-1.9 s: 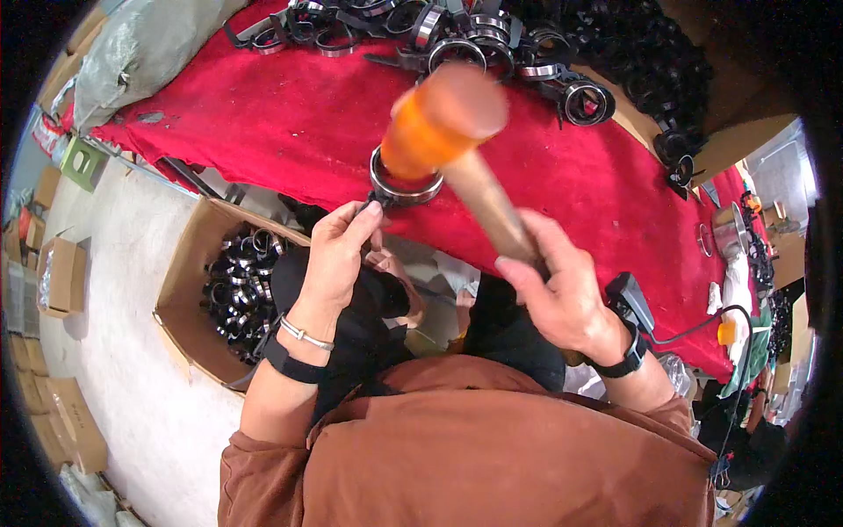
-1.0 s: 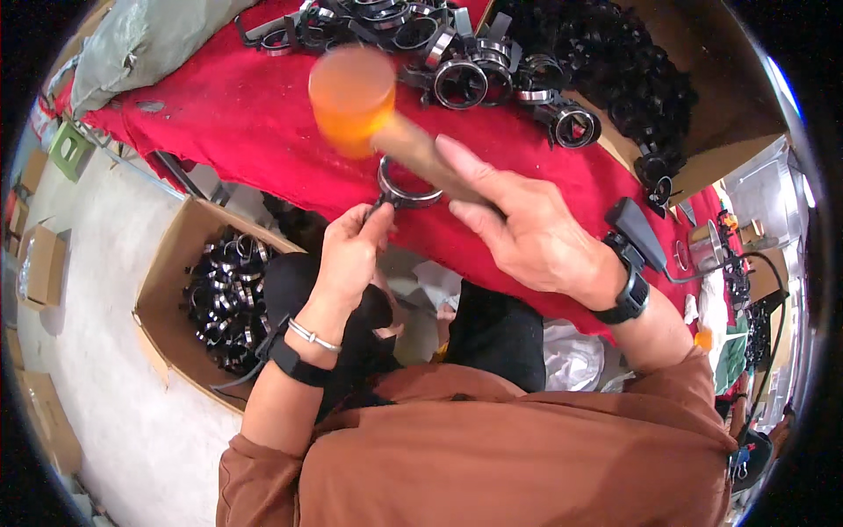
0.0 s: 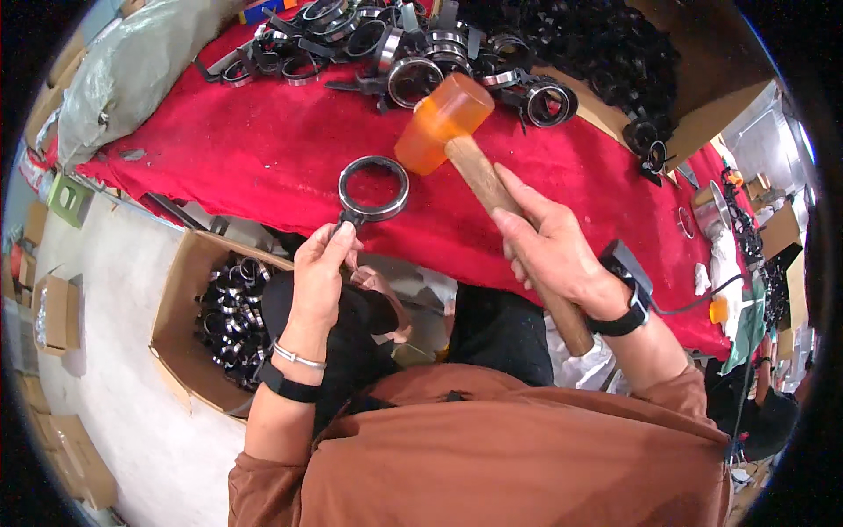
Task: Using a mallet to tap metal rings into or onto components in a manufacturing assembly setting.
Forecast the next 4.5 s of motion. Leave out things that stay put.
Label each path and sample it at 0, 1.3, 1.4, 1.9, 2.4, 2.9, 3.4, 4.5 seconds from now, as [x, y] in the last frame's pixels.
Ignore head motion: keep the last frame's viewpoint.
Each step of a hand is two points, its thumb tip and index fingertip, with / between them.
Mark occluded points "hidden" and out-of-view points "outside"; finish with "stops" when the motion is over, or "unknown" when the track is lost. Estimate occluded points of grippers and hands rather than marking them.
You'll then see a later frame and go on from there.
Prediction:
orange mallet with wooden handle: [466, 155] [535, 169] [540, 171] [530, 172] [453, 216] [331, 152] [303, 106] [532, 172]
black handled frame with metal ring: [414, 82] [407, 70] [423, 41] [350, 193] [346, 178] [341, 188] [342, 189] [206, 260]
left hand: [347, 225]/[356, 241] [358, 88]/[347, 81] [379, 51]/[362, 65] [320, 234]/[336, 254] [332, 214]/[347, 232] [333, 219]/[347, 238] [326, 225]/[340, 247] [197, 303]/[211, 303]
right hand: [500, 218]/[500, 174] [562, 236]/[561, 192] [565, 235]/[563, 194] [557, 244]/[558, 197] [505, 287]/[497, 224] [415, 208]/[385, 152] [388, 173]/[364, 98] [563, 238]/[556, 193]

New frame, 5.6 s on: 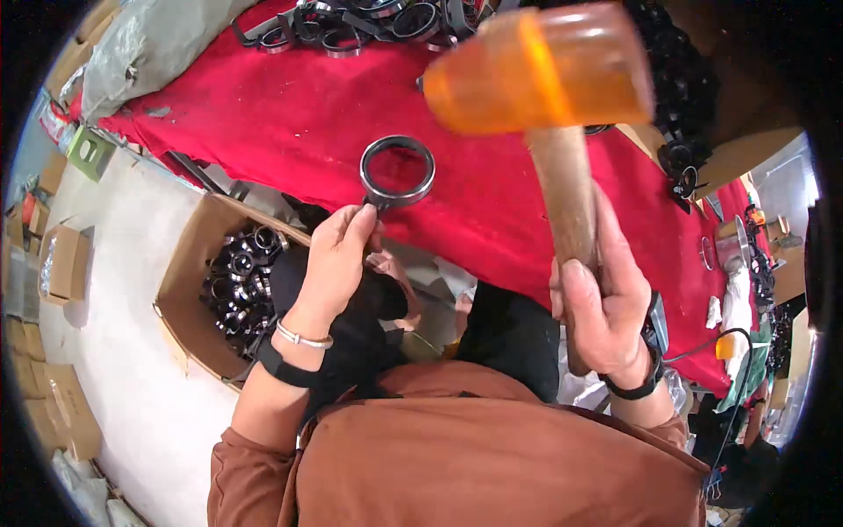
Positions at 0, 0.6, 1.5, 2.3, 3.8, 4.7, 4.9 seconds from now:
orange mallet with wooden handle: [557, 142] [380, 145] [460, 129] [483, 205] [552, 182] [460, 165] [351, 152]
black handled frame with metal ring: [499, 70] [499, 70] [499, 70] [499, 70] [367, 172] [375, 170] [375, 176]
left hand: [368, 209]/[379, 228] [379, 202]/[390, 227] [374, 208]/[383, 228] [361, 213]/[370, 233] [325, 198]/[310, 192] [358, 196]/[367, 216] [362, 195]/[371, 216]
right hand: [574, 262]/[594, 183] [461, 214]/[443, 150] [501, 200]/[502, 146] [510, 286]/[520, 229] [570, 266]/[577, 212] [503, 268]/[512, 184] [425, 213]/[407, 146]

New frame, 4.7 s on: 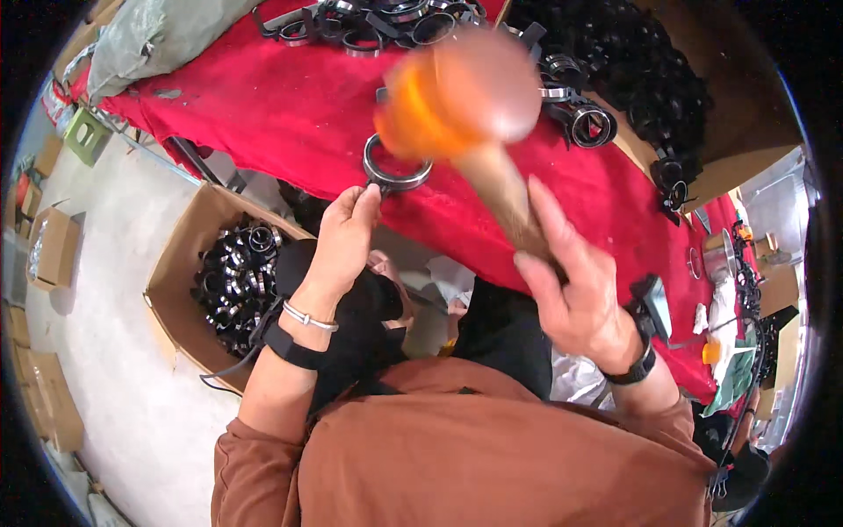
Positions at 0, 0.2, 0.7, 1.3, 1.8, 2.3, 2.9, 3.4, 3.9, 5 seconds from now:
orange mallet with wooden handle: [483, 161] [379, 142] [422, 89] [494, 162] [530, 200] [570, 189] [513, 183] [565, 164] [463, 114] [500, 110]
black handled frame with metal ring: [395, 163] [393, 169] [387, 163] [391, 164] [309, 181] hidden hidden hidden hidden hidden
black handled frame with metal ring: [466, 97] [466, 97] [466, 97] [466, 97] [466, 97] [461, 96] [421, 159] [416, 166] [416, 165] [423, 172]
left hand: [373, 189]/[379, 210] [376, 189]/[382, 210] [368, 195]/[372, 213] [361, 195]/[369, 208] [280, 221]/[294, 234] [406, 96]/[413, 55] [383, 218]/[376, 168] [391, 207]/[393, 221] [400, 206]/[401, 220] [393, 208]/[390, 231]
right hand: [515, 257]/[531, 179] [444, 205]/[432, 142] [472, 159]/[466, 110] [518, 229]/[522, 192] [554, 275]/[561, 223] [583, 258]/[589, 215] [537, 268]/[547, 214] [551, 272]/[582, 205] [504, 223]/[521, 139] [522, 192]/[523, 156]

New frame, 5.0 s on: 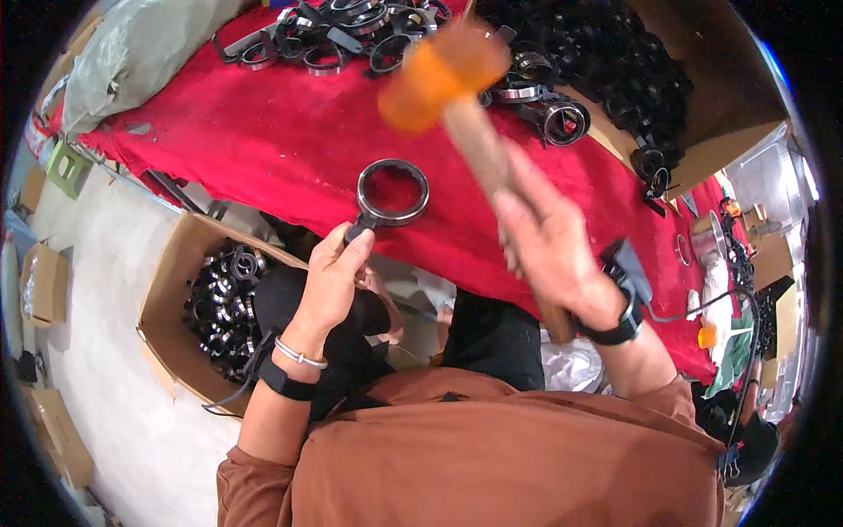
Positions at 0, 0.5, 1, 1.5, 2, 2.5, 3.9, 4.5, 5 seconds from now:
orange mallet with wooden handle: [466, 121] [502, 179] [539, 204] [549, 193] [542, 195] [544, 192] [381, 79] [367, 134] [492, 149]
black handled frame with metal ring: [391, 195] [398, 190] [393, 188] [218, 235] hidden hidden hidden hidden hidden
black handled frame with metal ring: [468, 93] [468, 93] [468, 93] [468, 93] [460, 85] [378, 191] [374, 184] stops
left hand: [366, 232]/[366, 254] [361, 233]/[363, 251] [360, 233]/[365, 251] [209, 283]/[204, 280] [413, 98]/[416, 89] [358, 238]/[362, 261] [355, 224]/[367, 245] [353, 226]/[362, 237] [349, 224]/[358, 232]
right hand: [494, 206]/[494, 166] [531, 253]/[531, 207] [553, 277]/[557, 231] [576, 254]/[565, 224] [568, 260]/[558, 224] [569, 252]/[562, 220] [451, 159]/[446, 83] [435, 185]/[419, 136] [521, 240]/[521, 192]

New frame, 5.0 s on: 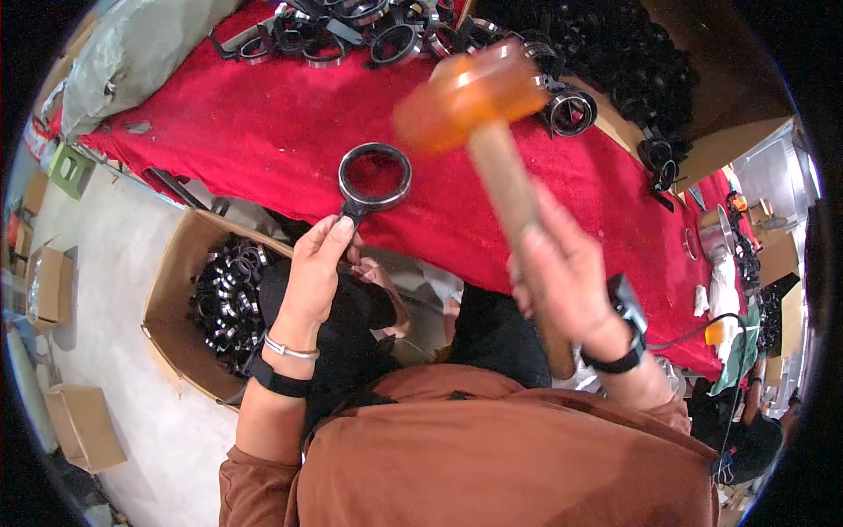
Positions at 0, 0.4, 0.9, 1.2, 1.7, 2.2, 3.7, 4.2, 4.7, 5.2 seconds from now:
orange mallet with wooden handle: [491, 142] [557, 186] [542, 184] [539, 186] [543, 176] [479, 194] [361, 129] [448, 104] [449, 201] [474, 205]
black handled frame with metal ring: [373, 179] [243, 238] hidden hidden hidden hidden hidden hidden hidden hidden
black handled frame with metal ring: hidden hidden hidden [404, 21] [351, 121] [364, 173] [370, 177] [365, 180] [360, 176] [321, 197]
left hand: [346, 222]/[356, 230] [229, 288]/[242, 285] [347, 44]/[353, 39] [345, 50]/[345, 46] [320, 151]/[330, 180] [339, 223]/[359, 235] [337, 225]/[353, 236] [328, 224]/[343, 238] [328, 222]/[343, 236] [291, 244]/[309, 255]
right hand: [523, 236]/[523, 186] [579, 255]/[578, 215] [581, 234]/[562, 210] [579, 239]/[561, 216] [576, 233]/[564, 205] [506, 274]/[523, 206] [430, 180]/[408, 118] [494, 171]/[485, 130] [480, 281]/[486, 217] [511, 282]/[513, 226]

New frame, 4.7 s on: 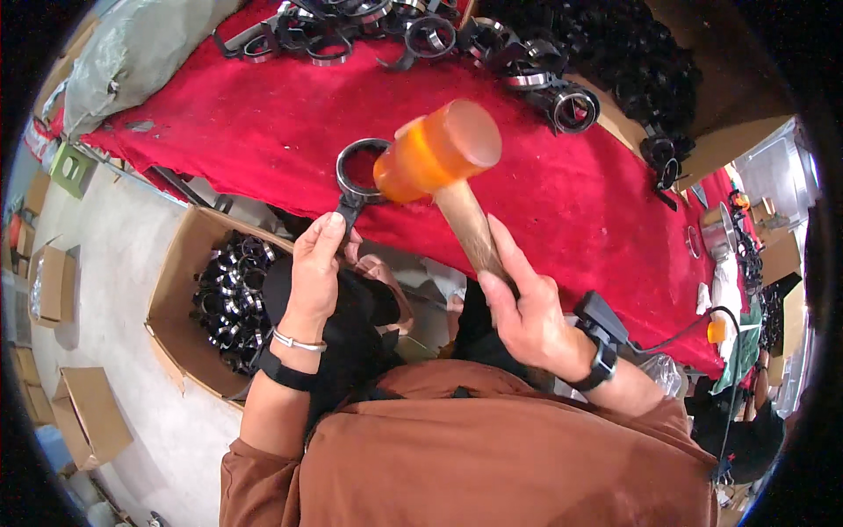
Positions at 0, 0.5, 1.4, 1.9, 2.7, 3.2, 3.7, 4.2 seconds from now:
orange mallet with wooden handle: [456, 198] [480, 202] [517, 190] [516, 136] [356, 133] [391, 73] [467, 156] [475, 207]
black handled frame with metal ring: [366, 173] [328, 193] hidden hidden hidden hidden hidden hidden
black handled frame with metal ring: [428, 37] [428, 37] [394, 84] [373, 179] [371, 177] [369, 177] [371, 175] [363, 177]
left hand: [334, 218]/[350, 233] [298, 240]/[315, 252] [385, 129]/[375, 142] [332, 216]/[348, 224] [345, 213]/[357, 235] [340, 217]/[355, 231] [335, 217]/[348, 228] [332, 223]/[346, 236]
right hand: [486, 278]/[493, 214] [517, 279]/[518, 223] [549, 264]/[545, 216] [537, 255]/[550, 182] [434, 180]/[411, 121] [456, 148]/[444, 95] [499, 223]/[498, 181] [495, 291]/[498, 231]

